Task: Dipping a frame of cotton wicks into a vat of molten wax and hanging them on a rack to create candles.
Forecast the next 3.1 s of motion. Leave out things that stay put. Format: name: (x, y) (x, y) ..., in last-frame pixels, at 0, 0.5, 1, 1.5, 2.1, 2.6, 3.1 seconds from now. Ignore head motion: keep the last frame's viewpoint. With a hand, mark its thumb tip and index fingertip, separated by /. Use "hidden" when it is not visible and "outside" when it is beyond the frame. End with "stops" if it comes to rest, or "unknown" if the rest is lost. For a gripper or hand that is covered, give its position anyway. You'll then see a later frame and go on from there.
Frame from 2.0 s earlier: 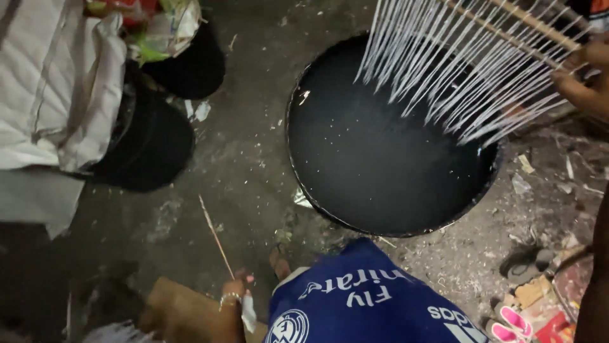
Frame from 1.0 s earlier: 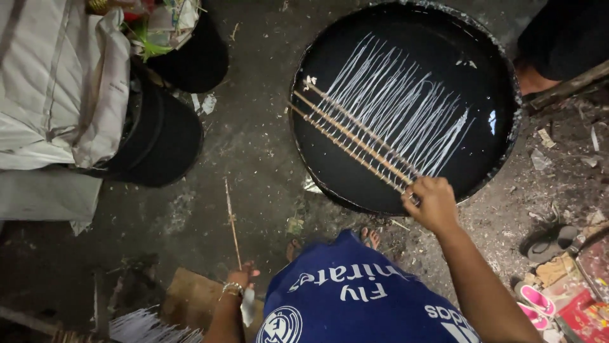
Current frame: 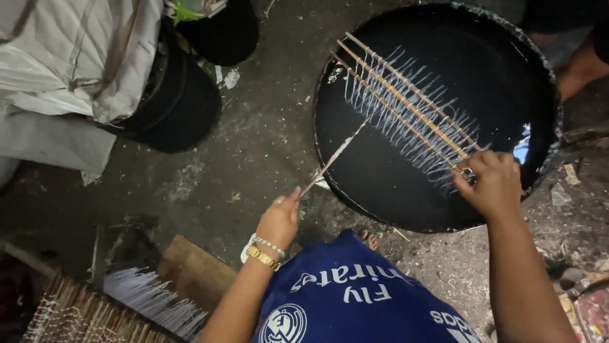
bunch of bamboo rods with white wicks: (404, 110) (401, 111) (404, 112) (403, 112) (445, 77) (492, 24) outside
thin wax-coated wooden stick: (333, 158) (310, 154) (298, 161) (290, 161) (360, 153) (454, 170) (447, 165)
small flat white piece: (246, 252) hidden hidden hidden hidden (293, 215) (304, 211)
left hand: (294, 208)/(299, 188) (281, 204)/(285, 189) (273, 210)/(277, 196) (266, 214)/(269, 200) (312, 195)/(324, 182) (378, 197)/(390, 176) (382, 189)/(389, 178)
right hand: (454, 176)/(462, 167) (451, 180)/(457, 172) (445, 178)/(450, 172) (438, 177)/(444, 171) (535, 149)/(547, 140) outside outside

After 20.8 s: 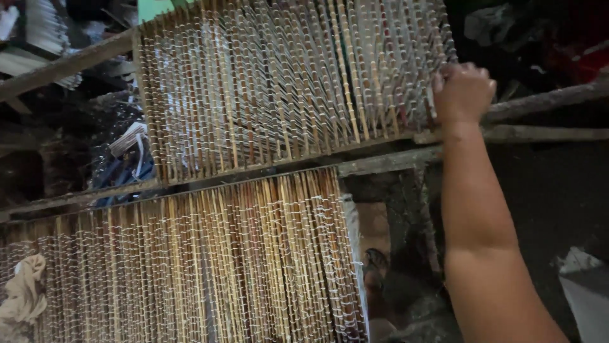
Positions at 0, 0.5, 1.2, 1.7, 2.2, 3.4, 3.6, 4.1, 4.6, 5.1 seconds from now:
bunch of bamboo rods with white wicks: (433, 52) (445, 57) hidden hidden hidden hidden hidden hidden hidden hidden
thin wax-coated wooden stick: hidden hidden (244, 281) (234, 309) (210, 321) (217, 320) (217, 320) (214, 318) (186, 323) outside
bunch of bamboo rods with white wicks: (346, 252) (346, 252) (346, 252) (346, 252) (365, 272) (378, 272) (377, 268) (376, 255) (383, 259) outside
right hand: (436, 75)/(444, 73) (465, 115)/(469, 108) (418, 341)/(418, 327) outside outside/(375, 342) outside outside (375, 333)/(382, 332) outside outside

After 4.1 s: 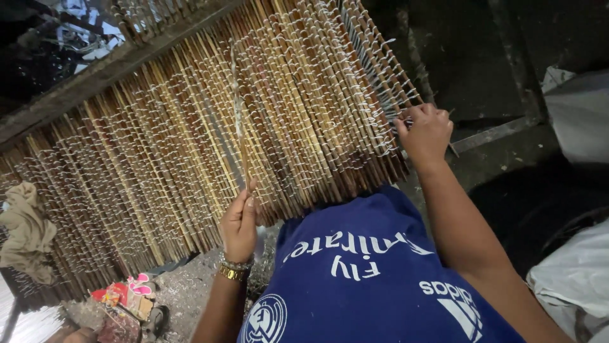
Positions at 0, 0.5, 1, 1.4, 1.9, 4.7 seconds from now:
thin wax-coated wooden stick: (239, 119) (212, 112) (287, 29) (299, 58) (265, 243) outside
bunch of bamboo rods with white wicks: (383, 59) (392, 49) outside outside outside outside
small flat white piece: (252, 231) (239, 231) (254, 197) (265, 219) (256, 330) outside
left hand: (250, 200)/(253, 182) (225, 193)/(228, 172) (260, 149)/(274, 126) (277, 166)/(296, 145) (284, 308)/(303, 291) outside
right hand: (398, 122)/(406, 116) (414, 115)/(423, 110) outside outside outside outside

